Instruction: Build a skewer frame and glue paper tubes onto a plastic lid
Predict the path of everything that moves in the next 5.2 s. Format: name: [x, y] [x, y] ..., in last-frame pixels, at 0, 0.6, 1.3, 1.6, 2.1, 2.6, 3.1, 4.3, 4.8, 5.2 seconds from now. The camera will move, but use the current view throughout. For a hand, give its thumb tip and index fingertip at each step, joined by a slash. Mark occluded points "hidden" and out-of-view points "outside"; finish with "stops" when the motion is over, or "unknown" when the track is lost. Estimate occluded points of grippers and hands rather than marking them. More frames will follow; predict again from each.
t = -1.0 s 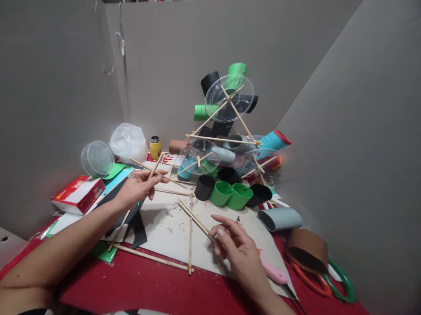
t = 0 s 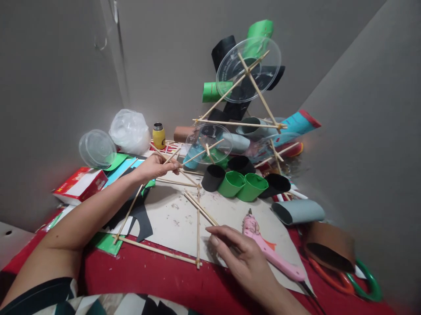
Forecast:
single wooden skewer: [171, 159] [184, 162] [180, 160] [179, 160] [174, 162] [173, 162] [172, 163] [177, 165] [173, 169] [174, 169]
pair of wooden skewers: [209, 219] [217, 230] stops
single wooden skewer: [189, 179] [177, 164] [179, 157] [179, 158] [175, 161] [175, 161] [175, 161] [182, 165] [178, 169] [178, 170]
left hand: [181, 166]/[181, 171] [184, 176]/[187, 176] [166, 175]/[167, 176] [163, 173]/[164, 175] [158, 175]/[160, 178] [156, 174]/[159, 176] [155, 175]/[158, 175] [152, 179]/[154, 182] [152, 181]/[154, 184] [164, 179]/[165, 172]
right hand: [214, 238]/[207, 235] [189, 182]/[188, 187] [187, 179]/[187, 184] [187, 179]/[187, 183] [186, 179]/[186, 184] [185, 180]/[186, 184] [188, 184]/[189, 188] [195, 188]/[196, 193] stops

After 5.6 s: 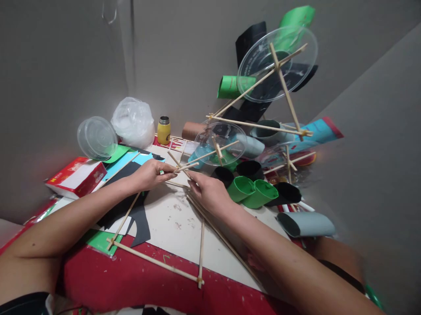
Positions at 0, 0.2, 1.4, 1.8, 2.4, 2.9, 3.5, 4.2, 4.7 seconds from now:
single wooden skewer: [181, 168] [182, 169] [184, 168] [188, 167] [189, 164] [173, 159] [161, 152] [161, 165] [164, 171]
single wooden skewer: [182, 168] [181, 168] [182, 167] [183, 166] [184, 166] [181, 156] [173, 150] [175, 155] [177, 162]
left hand: [176, 176]/[180, 175] [176, 176]/[180, 175] [175, 175]/[181, 173] [189, 171]/[188, 171] [189, 171]/[188, 165] [185, 160]/[183, 159] [172, 146]/[171, 149] [177, 154]/[174, 155] [179, 163]/[174, 163]
right hand: [191, 183]/[184, 176] [191, 182]/[181, 173] [192, 182]/[183, 174] [193, 182]/[183, 174] [192, 180]/[182, 172] [194, 180]/[189, 169] [197, 192]/[192, 179] [202, 183]/[203, 177] [195, 190]/[197, 193]

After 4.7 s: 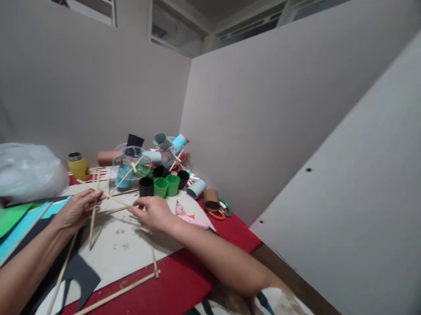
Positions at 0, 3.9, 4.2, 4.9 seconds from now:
single wooden skewer: [95, 208] hidden [126, 204] [126, 204]
single wooden skewer: [105, 194] [137, 168] stops
left hand: [107, 194]/[103, 196] [136, 188]/[139, 189] [113, 201]/[116, 204] [108, 213]/[111, 217]

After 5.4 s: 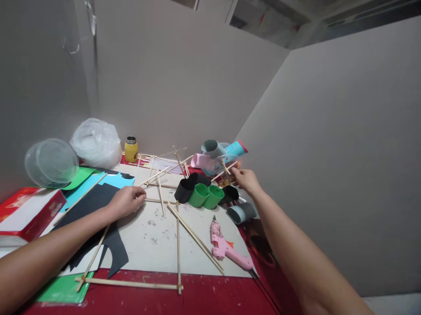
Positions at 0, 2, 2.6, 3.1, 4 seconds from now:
single wooden skewer: [161, 194] [161, 194] [161, 197] [133, 158] [137, 175]
pink hot glue gun: [224, 247] hidden [237, 215] [241, 216] [236, 221]
left hand: [145, 196]/[145, 200] [158, 195]/[152, 202] [163, 185]/[160, 191] [148, 160]/[146, 162] [183, 168]/[179, 161]

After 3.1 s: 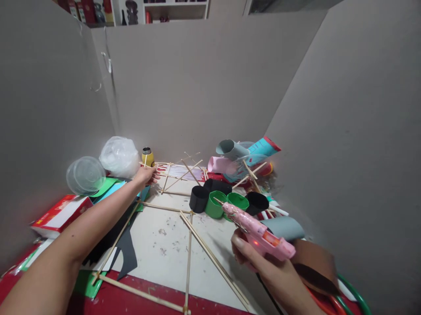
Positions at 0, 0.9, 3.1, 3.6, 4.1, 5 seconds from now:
single wooden skewer: [145, 168] [145, 185] stops
pair of wooden skewers: [212, 259] [212, 259] [212, 259] [212, 259] [207, 249] [217, 268]
pink hot glue gun: [259, 233] [252, 239] [231, 265] stops
left hand: [160, 169]/[159, 171] [191, 175]/[189, 168] [171, 180]/[173, 174] [148, 193]/[152, 192] [145, 197]/[148, 197] unknown
right hand: [234, 238]/[241, 255] [234, 244]/[223, 222] unknown

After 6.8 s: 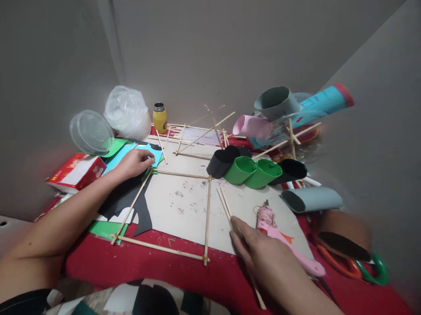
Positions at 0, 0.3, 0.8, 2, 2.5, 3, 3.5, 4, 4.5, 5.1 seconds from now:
pair of wooden skewers: [236, 234] [237, 231] [230, 215] [230, 215] [230, 215] [236, 235] [238, 239] [235, 238] [246, 232] [210, 206]
left hand: [155, 160]/[155, 162] [156, 163]/[155, 165] [158, 172]/[156, 168] [136, 144]/[136, 147] [128, 155]/[125, 156] [158, 164]/[154, 162] [197, 192]/[193, 194] [204, 203]/[200, 203] [214, 210]/[210, 213] [197, 167]/[200, 162]
right hand: [235, 234]/[228, 220] [233, 234]/[229, 221] [205, 224]/[207, 227] [226, 238]/[225, 244] [269, 254]/[263, 252] [254, 257]/[239, 236] [255, 255]/[254, 265] [251, 256]/[247, 262] [247, 248]/[253, 266] [214, 220]/[212, 233]

